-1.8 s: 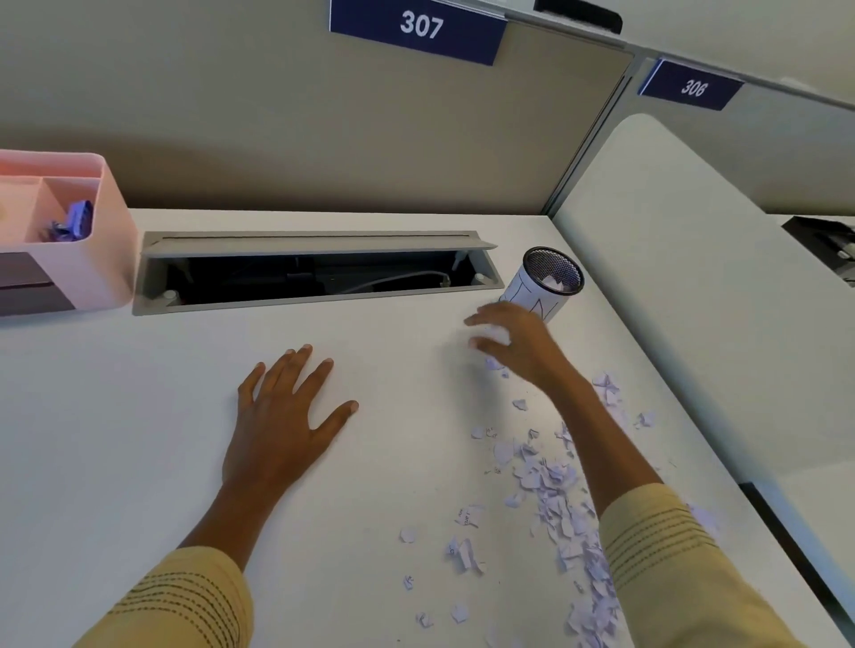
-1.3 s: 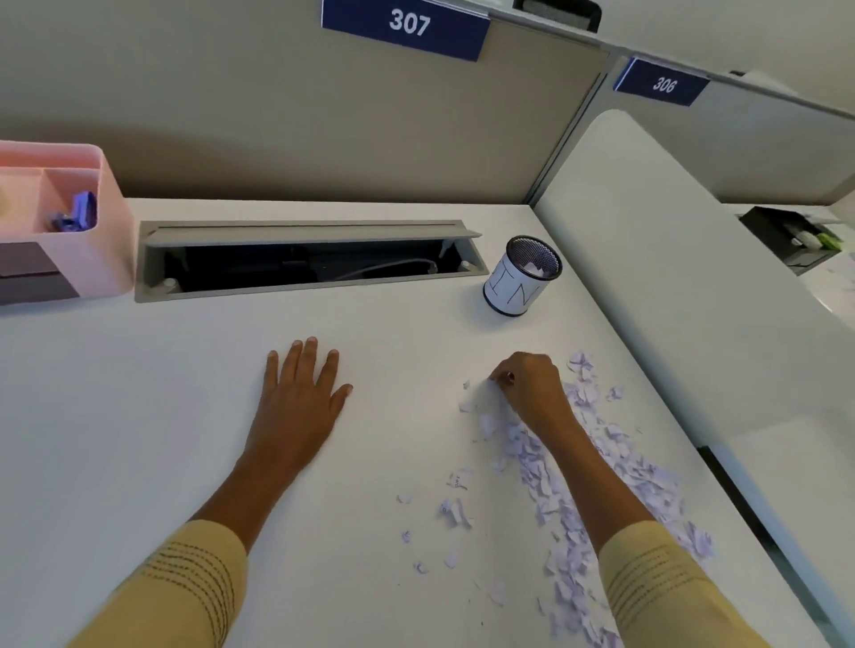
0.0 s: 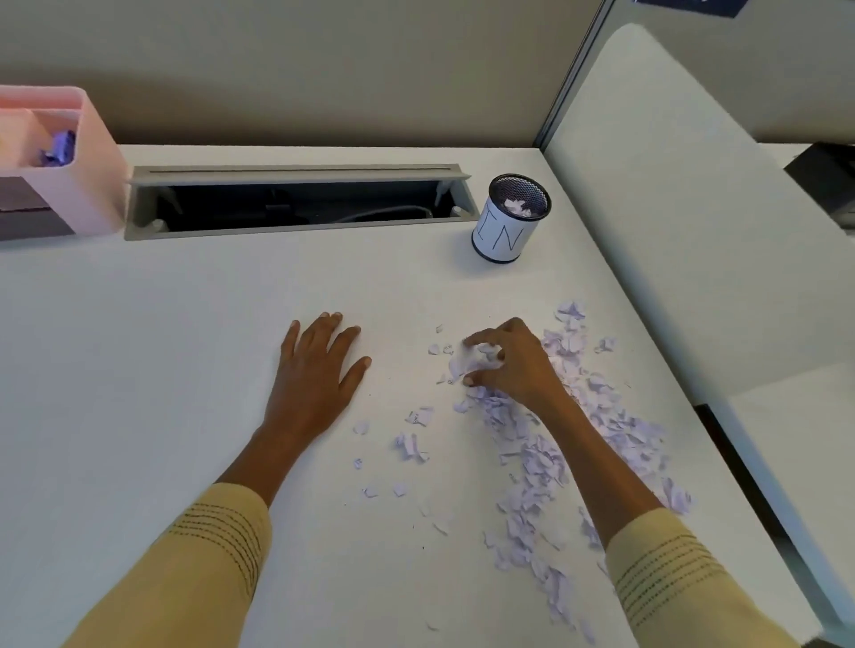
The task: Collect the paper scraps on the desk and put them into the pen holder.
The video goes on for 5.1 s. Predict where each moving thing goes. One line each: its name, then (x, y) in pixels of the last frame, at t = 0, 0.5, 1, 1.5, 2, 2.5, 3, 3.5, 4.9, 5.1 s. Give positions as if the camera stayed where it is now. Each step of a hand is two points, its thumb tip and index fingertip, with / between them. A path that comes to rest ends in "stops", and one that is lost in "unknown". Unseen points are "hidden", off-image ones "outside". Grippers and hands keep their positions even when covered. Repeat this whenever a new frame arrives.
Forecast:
bunch of paper scraps: (478, 361) (497, 299) (518, 191) hidden hidden hidden hidden hidden hidden hidden
bunch of paper scraps: hidden (488, 399) (488, 399) (479, 392) (501, 365) (529, 207) hidden hidden hidden hidden
left hand: (363, 360)/(350, 337) (362, 357)/(350, 337) (361, 357)/(348, 339) (371, 370)/(358, 347) stops
right hand: (462, 375)/(466, 345) (508, 302)/(507, 291) (519, 185)/(519, 182) (467, 423)/(452, 372) (492, 354)/(483, 349) (530, 191)/(525, 188) (426, 360)/(433, 325) (406, 446)/(390, 434) (544, 337)/(551, 321) (538, 324)/(538, 319)

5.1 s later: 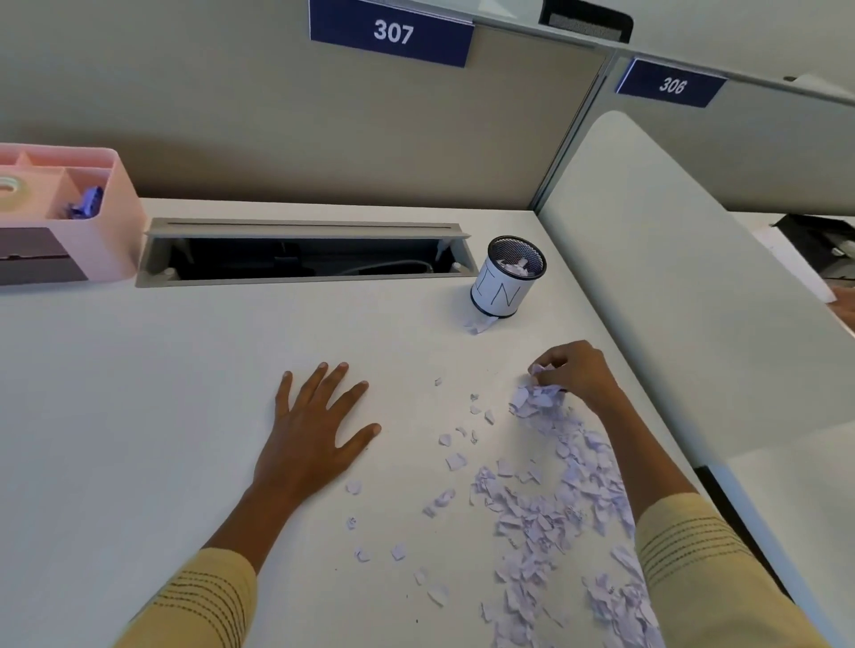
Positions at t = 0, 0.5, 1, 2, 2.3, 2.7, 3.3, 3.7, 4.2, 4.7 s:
bunch of paper scraps: (542, 387) (538, 259) hidden hidden hidden hidden hidden hidden hidden hidden
bunch of paper scraps: (481, 323) (481, 323) (481, 323) (503, 365) (537, 271) (515, 263) hidden hidden hidden hidden
bunch of paper scraps: hidden (522, 398) (522, 398) (522, 398) (522, 398) (522, 398) (516, 403) (537, 302) (526, 253) hidden
right hand: (535, 379)/(535, 374) (533, 259)/(537, 251) (470, 303)/(465, 296) (508, 365)/(505, 367) (532, 271)/(537, 266) (543, 259)/(547, 247) (504, 412)/(503, 396) (529, 321)/(530, 306) (528, 257)/(531, 247) (528, 436)/(551, 411)

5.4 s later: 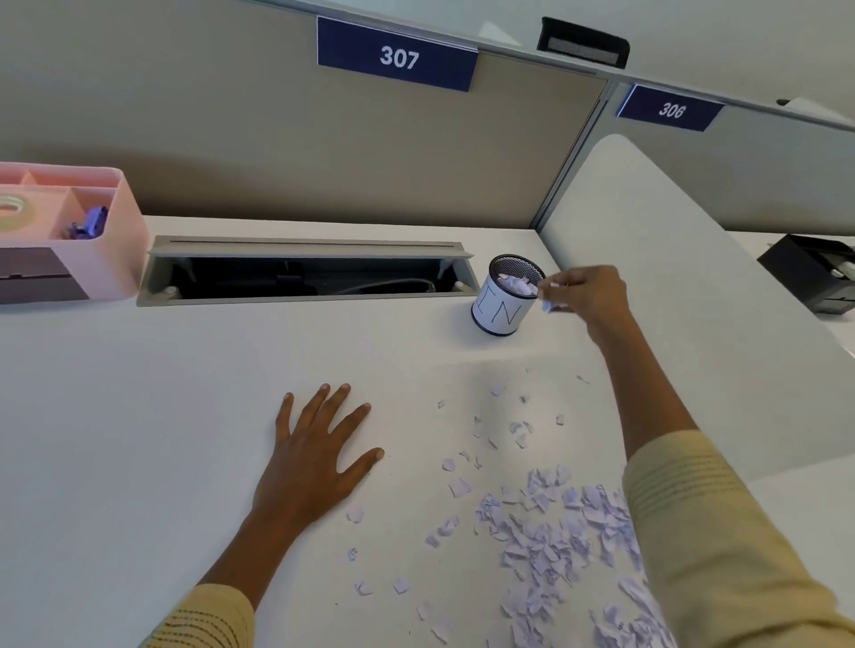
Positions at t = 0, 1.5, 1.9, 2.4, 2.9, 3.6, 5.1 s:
bunch of paper scraps: (514, 508) (526, 435) (535, 278) (520, 281) hidden hidden hidden
bunch of paper scraps: hidden hidden (493, 460) (493, 460) (475, 453) (527, 270) hidden
right hand: (546, 302)/(544, 294) (527, 442)/(521, 432) (540, 278)/(541, 271) (515, 397)/(521, 371) (472, 462)/(468, 447) (539, 273)/(528, 267) (500, 364)/(500, 349)

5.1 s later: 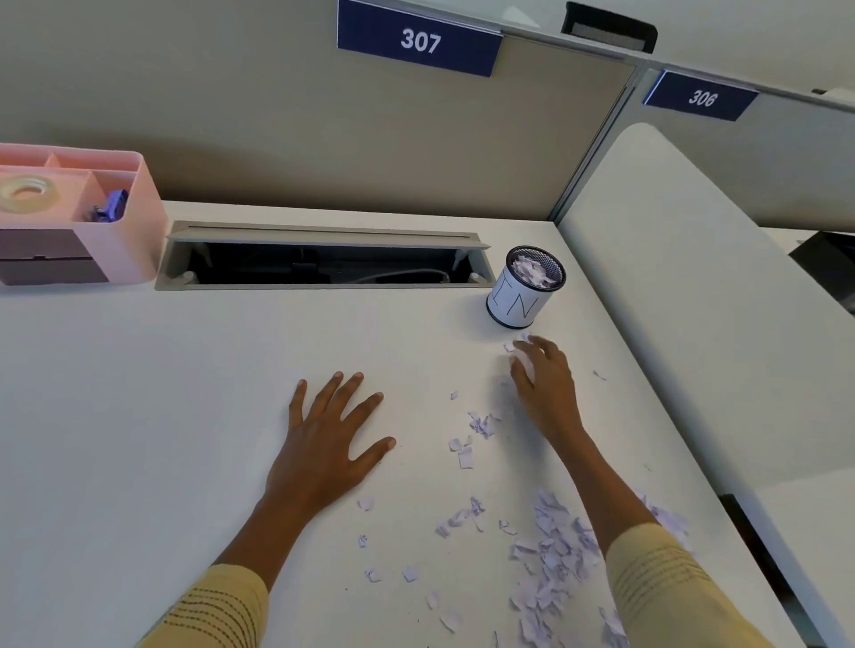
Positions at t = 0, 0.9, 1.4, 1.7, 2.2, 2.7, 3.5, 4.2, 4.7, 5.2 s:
bunch of paper scraps: (481, 426) (481, 426) (465, 402) (467, 406) (519, 388) (541, 261) hidden hidden hidden hidden
bunch of paper scraps: hidden hidden hidden hidden (519, 460) (519, 460) (480, 428) (498, 419) (534, 266) hidden
right hand: (515, 357)/(515, 342) (513, 418)/(535, 381) (441, 414)/(470, 364) (469, 438)/(449, 400) (523, 390)/(514, 382) (545, 264)/(544, 250) (473, 433)/(490, 381) (504, 420)/(495, 412) (536, 265)/(536, 259) (561, 458)/(570, 429)

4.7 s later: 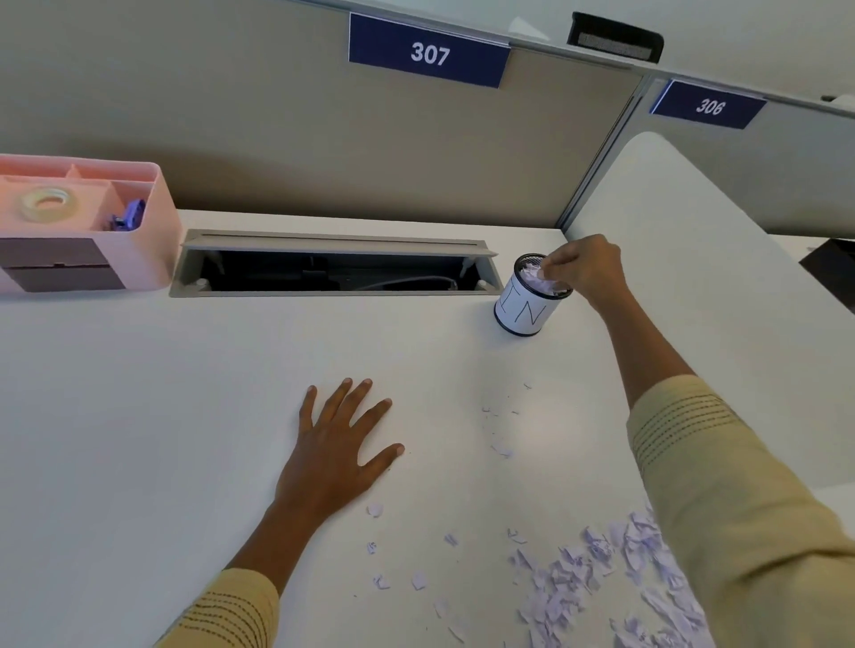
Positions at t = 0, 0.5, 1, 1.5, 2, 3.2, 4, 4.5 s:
bunch of paper scraps: (577, 564) (577, 564) (574, 510) (570, 346) (546, 278) hidden hidden hidden
bunch of paper scraps: hidden hidden hidden (556, 474) (556, 474) (562, 327) (543, 280) hidden
bunch of paper scraps: hidden hidden hidden hidden hidden (502, 448) (502, 448) (510, 422)
right hand: (544, 273)/(544, 266) (570, 466)/(579, 437) (556, 522)/(557, 504) (564, 361)/(565, 347) (566, 278)/(568, 267) (553, 334)/(559, 326) (569, 390)/(572, 375) (496, 432)/(519, 395)

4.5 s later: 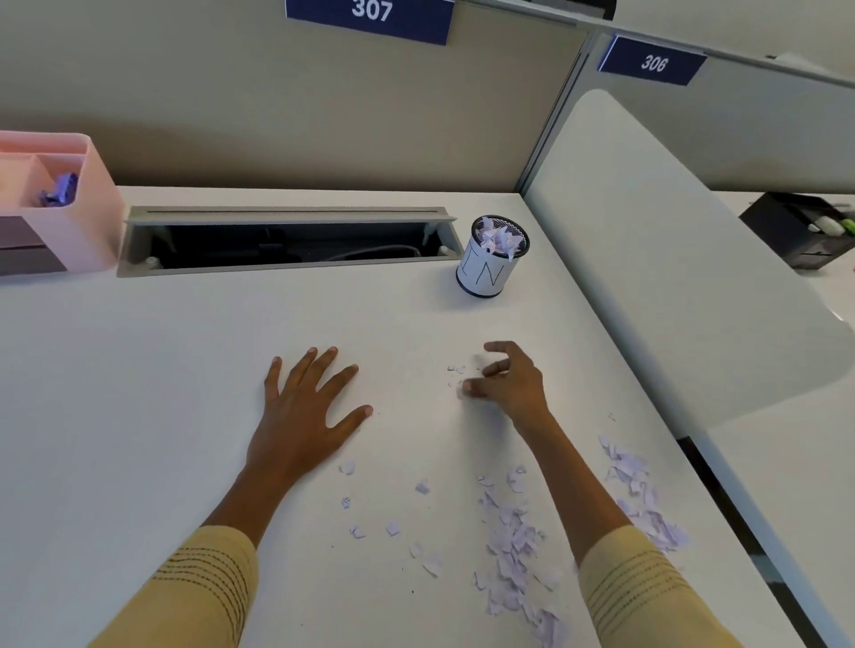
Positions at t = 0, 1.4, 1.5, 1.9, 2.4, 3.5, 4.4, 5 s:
bunch of paper scraps: (474, 378) (508, 236) (504, 229) hidden hidden hidden hidden hidden
bunch of paper scraps: hidden hidden hidden hidden (471, 295) (452, 300) (427, 336) (466, 314)
right hand: (461, 388)/(482, 352) (515, 242)/(513, 228) (512, 231)/(508, 220) (518, 246)/(496, 241) (508, 249)/(499, 243) (443, 311)/(439, 281) (445, 333)/(422, 313) (471, 318)/(464, 315)

